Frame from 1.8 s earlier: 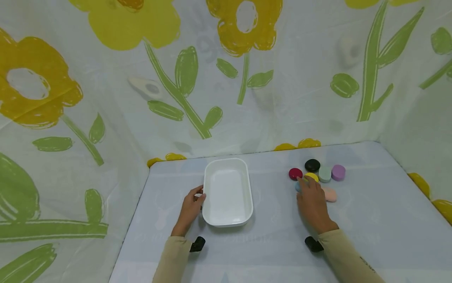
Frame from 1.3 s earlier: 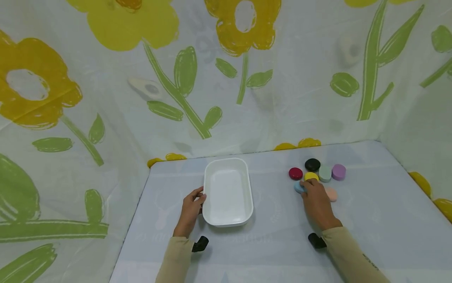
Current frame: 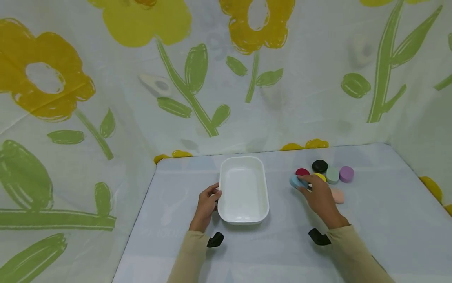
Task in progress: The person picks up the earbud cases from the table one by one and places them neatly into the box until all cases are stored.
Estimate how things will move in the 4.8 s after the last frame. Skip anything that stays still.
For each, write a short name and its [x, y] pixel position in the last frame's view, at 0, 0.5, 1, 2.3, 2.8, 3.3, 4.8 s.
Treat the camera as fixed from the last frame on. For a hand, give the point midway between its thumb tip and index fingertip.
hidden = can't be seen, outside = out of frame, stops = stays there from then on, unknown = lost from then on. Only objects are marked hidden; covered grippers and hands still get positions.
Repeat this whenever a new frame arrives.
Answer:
light blue earbud case: [299, 182] [267, 170] [245, 169] stops
dark red round earbud case: [302, 173] [302, 173] [302, 173] [302, 174] [299, 175] [296, 177] [258, 172]
right hand: [297, 183] [266, 171] [243, 170] [299, 173] [297, 176] [295, 180] [255, 174]

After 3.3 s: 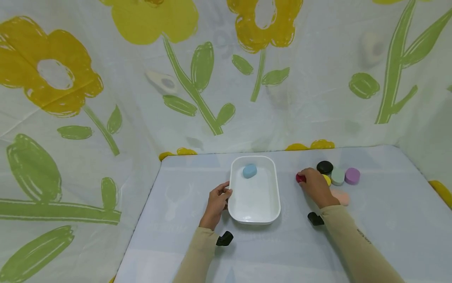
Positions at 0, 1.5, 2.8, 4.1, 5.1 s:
dark red round earbud case: [301, 178] [262, 171] [269, 176] stops
peach pink earbud case: [341, 197] [341, 197] [333, 198] [325, 193] [271, 181]
right hand: [300, 180] [258, 173] [330, 185] [323, 191] [267, 183]

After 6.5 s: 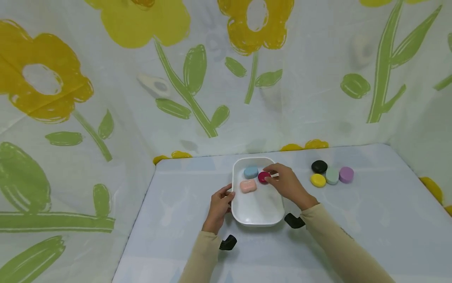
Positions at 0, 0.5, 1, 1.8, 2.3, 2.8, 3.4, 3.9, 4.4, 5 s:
yellow round earbud case: [318, 180] [318, 180] [318, 179] [315, 181] [313, 182] [313, 182] [311, 184] [306, 187] [283, 179] [268, 182]
right hand: [264, 176] [308, 177] [319, 179] [313, 183] [312, 184] [311, 185] [311, 184] [303, 187] [280, 180] [264, 185]

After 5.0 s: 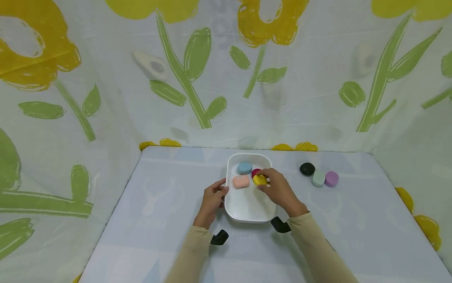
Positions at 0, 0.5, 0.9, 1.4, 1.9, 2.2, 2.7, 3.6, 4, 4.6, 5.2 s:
yellow round earbud case: [260, 180] [257, 191] stops
purple earbud case: [331, 178] [331, 178] [331, 178] [331, 178] [331, 178] [331, 178] [332, 178] [331, 184] [328, 189] [323, 195] [313, 200]
right hand: [256, 182] [257, 183] [286, 180] [324, 182] [331, 180] [330, 179] [330, 176] [330, 182] [328, 187] [322, 195] [312, 200]

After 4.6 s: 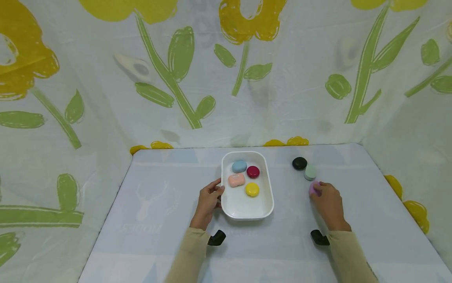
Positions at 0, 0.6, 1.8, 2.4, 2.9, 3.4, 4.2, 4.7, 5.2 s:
purple earbud case: [315, 189] [306, 194] [252, 185] [238, 195] stops
right hand: [314, 188] [305, 194] [249, 186] [238, 192] [289, 172] [309, 172] [308, 174] [308, 176] [307, 179]

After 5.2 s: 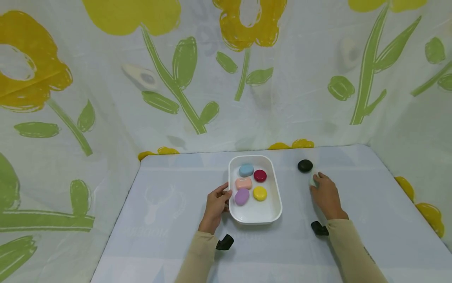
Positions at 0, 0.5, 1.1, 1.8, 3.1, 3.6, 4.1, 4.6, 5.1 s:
mint green earbud case: [313, 180] [308, 186] [283, 179] [263, 190] [260, 210] stops
right hand: [313, 181] [308, 186] [281, 180] [259, 192] [290, 175] [307, 167] [302, 166] [301, 169] [300, 173]

